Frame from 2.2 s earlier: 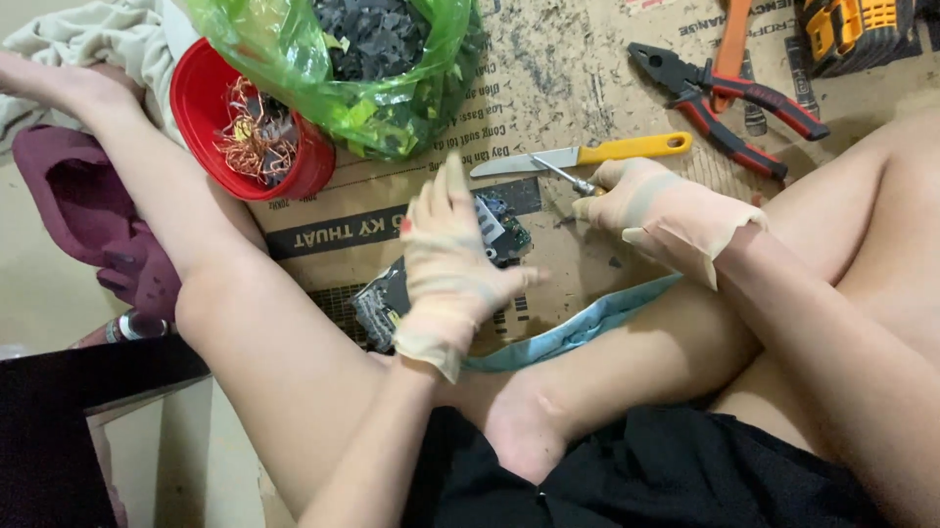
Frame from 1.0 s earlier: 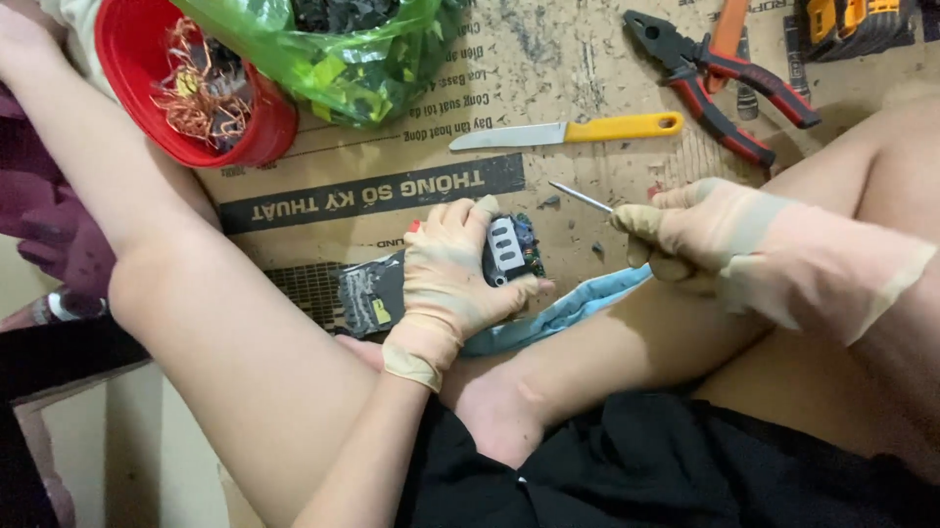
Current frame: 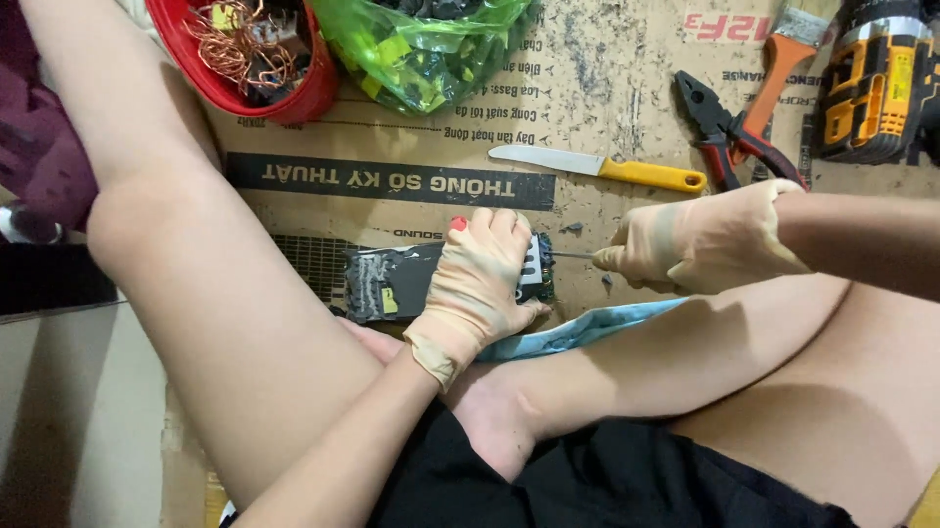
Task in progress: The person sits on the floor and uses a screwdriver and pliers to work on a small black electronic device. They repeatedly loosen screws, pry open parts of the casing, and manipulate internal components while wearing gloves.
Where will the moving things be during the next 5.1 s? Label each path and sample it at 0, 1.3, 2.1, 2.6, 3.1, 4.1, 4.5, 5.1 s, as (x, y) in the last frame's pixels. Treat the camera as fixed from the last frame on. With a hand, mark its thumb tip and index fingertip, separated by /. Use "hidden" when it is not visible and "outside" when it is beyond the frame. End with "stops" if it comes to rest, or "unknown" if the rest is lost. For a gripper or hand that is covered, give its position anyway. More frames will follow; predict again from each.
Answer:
black electronic device: (448, 279) (452, 285) (457, 288) (463, 272) (452, 274) (470, 283) (457, 275) (446, 272)
wooden-handled screwdriver: (611, 258) (587, 285) (580, 297) (621, 269) (651, 239) (654, 242) (624, 265) (624, 248)
left hand: (537, 304)/(517, 232) (543, 314)/(523, 235) (550, 315)/(529, 235) (577, 282)/(544, 221) (556, 218)/(535, 221) (550, 240)/(525, 172) (566, 293)/(518, 214) (546, 287)/(512, 210)
right hand: (641, 270)/(639, 288) (577, 285)/(592, 306) (566, 281)/(583, 316) (638, 276)/(639, 270) (645, 226)/(644, 264) (653, 234)/(641, 262) (625, 265)/(628, 304) (660, 249)/(663, 253)

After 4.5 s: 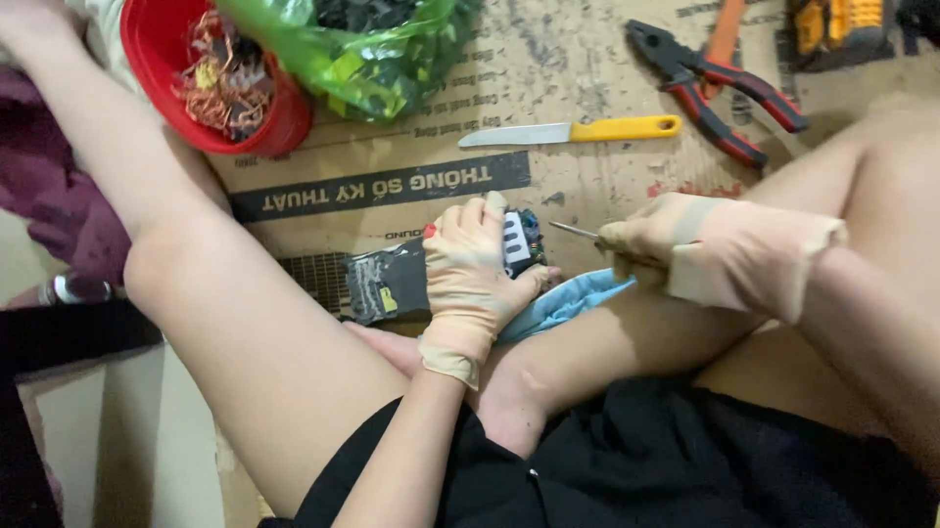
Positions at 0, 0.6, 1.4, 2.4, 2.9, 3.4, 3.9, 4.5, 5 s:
wooden-handled screwdriver: (613, 239) (618, 221) (574, 243) (607, 256) (604, 259) (610, 256) (607, 253) (615, 262) (613, 262)
left hand: (559, 275)/(498, 201) (539, 270)/(494, 198) (543, 280)/(502, 210) (546, 271)/(496, 206) (546, 273)/(498, 209) (546, 271)/(497, 209) (546, 271)/(500, 211) (547, 279)/(505, 218) (549, 280)/(506, 225)
right hand: (613, 238)/(621, 278) (654, 218)/(658, 221) (564, 238)/(614, 270) (598, 258)/(616, 279) (599, 260)/(627, 282) (602, 254)/(634, 276) (598, 256)/(622, 275) (600, 265)/(638, 292) (607, 263)/(636, 295)

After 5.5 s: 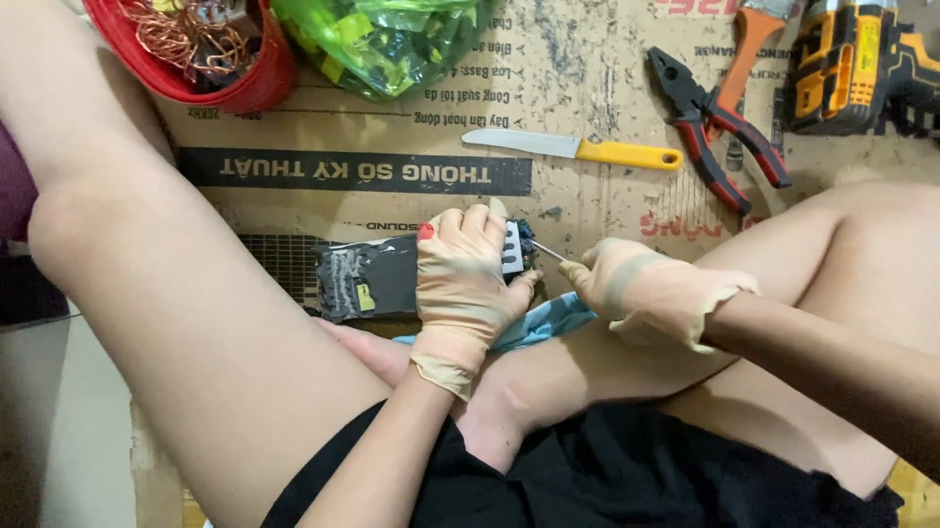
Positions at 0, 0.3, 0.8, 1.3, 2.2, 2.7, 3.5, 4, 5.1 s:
wooden-handled screwdriver: (577, 270) (575, 267) (547, 270) (583, 261) (565, 259) (573, 261) (609, 212) (559, 220) (601, 202)
left hand: (537, 284)/(499, 226) (532, 283)/(497, 212) (527, 270)/(501, 204) (531, 273)/(498, 200) (532, 271)/(496, 197) (534, 269)/(499, 199) (537, 263)/(497, 191) (543, 274)/(513, 207) (554, 281)/(513, 214)
right hand: (564, 272)/(582, 276) (579, 348)/(587, 288) (563, 308)/(589, 279) (572, 249)/(606, 297) (563, 267)/(574, 278) (571, 252)/(586, 271) (602, 194)/(616, 218) (528, 229)/(560, 237) (547, 211)/(569, 234)

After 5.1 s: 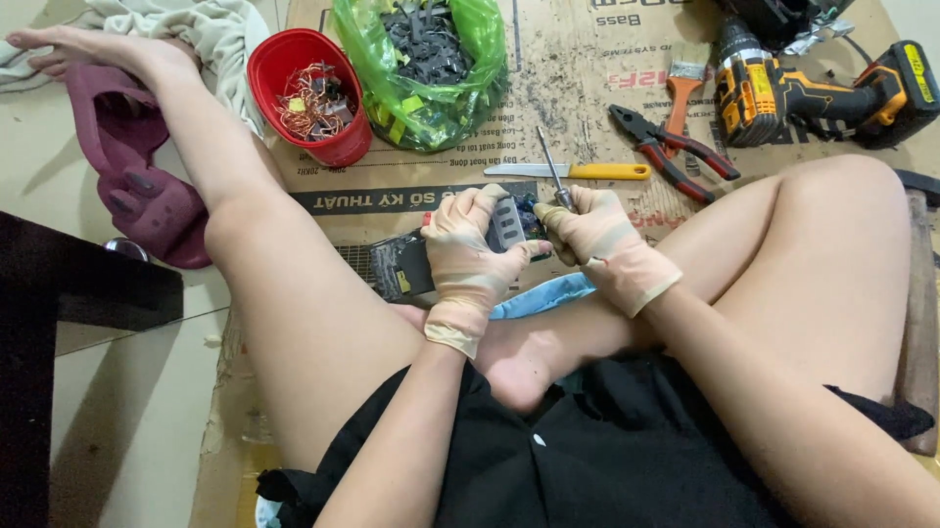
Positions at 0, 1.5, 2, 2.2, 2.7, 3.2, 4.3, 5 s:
black electronic device: (460, 251) (458, 249) (456, 248) (459, 246) (464, 249) (470, 258) (473, 255) (482, 264)
wooden-handled screwdriver: (562, 191) (540, 179) stops
red and black pliers: (660, 144) (660, 144) (656, 139) (661, 144) (623, 168) (611, 227) (606, 245) (592, 216)
left hand: (542, 252)/(508, 197) (546, 245)/(507, 194) (551, 240)/(501, 193) (557, 239)/(506, 192) (558, 246)/(518, 209) (561, 253)/(529, 218) (550, 246)/(529, 217) (571, 261)/(539, 222)
right hand: (533, 209)/(549, 221) (535, 203)/(534, 190) (663, 165)/(688, 148) (652, 167)/(688, 159) (631, 201)/(628, 201) (627, 252)/(633, 237) (664, 292)/(678, 286) (620, 236)/(635, 229)

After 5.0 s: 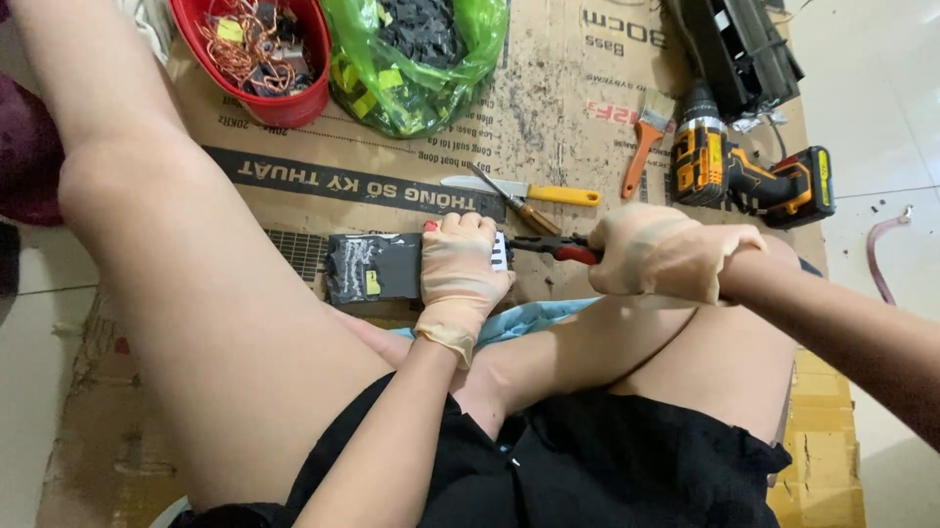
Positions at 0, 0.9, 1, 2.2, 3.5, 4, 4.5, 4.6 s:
red and black pliers: (576, 249) (563, 244) (563, 245) (572, 213) (555, 261) (556, 259) (555, 246) (557, 241)
left hand: (512, 280)/(487, 235) (501, 276)/(488, 236) (501, 276)/(488, 237) (494, 266)/(477, 225) (501, 265)/(469, 216) (503, 265)/(469, 215) (500, 265)/(475, 212) (496, 267)/(476, 226)
right hand: (597, 275)/(599, 267) (607, 261)/(591, 248) (608, 256)/(591, 241) (559, 251)/(552, 240) (591, 267)/(581, 280) (625, 284)/(601, 277) (594, 265)/(591, 280) (597, 254)/(589, 273)

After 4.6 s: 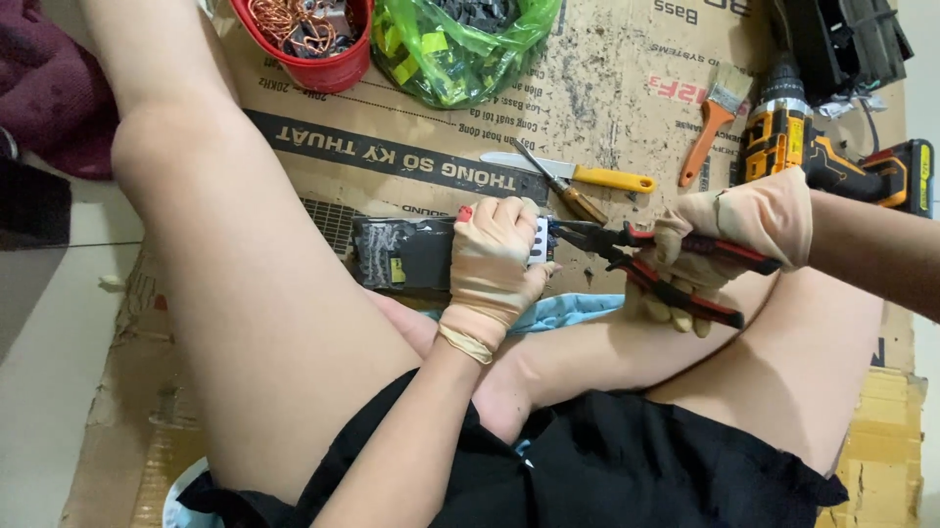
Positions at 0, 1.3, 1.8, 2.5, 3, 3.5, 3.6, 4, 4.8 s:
red and black pliers: (623, 248) (623, 228) (640, 202) (618, 255) (624, 250) (623, 249) (622, 249) (623, 252) (616, 243)
left hand: (549, 269)/(531, 224) (550, 262)/(530, 215) (559, 255)/(529, 190) (574, 245)/(552, 239) (565, 247)/(548, 237) (558, 244)/(547, 241) (555, 245)/(544, 239) (558, 244)/(542, 232) (549, 230)/(541, 242)
right hand: (667, 265)/(655, 285) (660, 241)/(665, 241) (682, 222)/(698, 212) (639, 272)/(656, 242) (638, 273)/(653, 241) (636, 271)/(653, 239) (636, 270)/(653, 239) (641, 270)/(655, 244) (638, 263)/(649, 234)

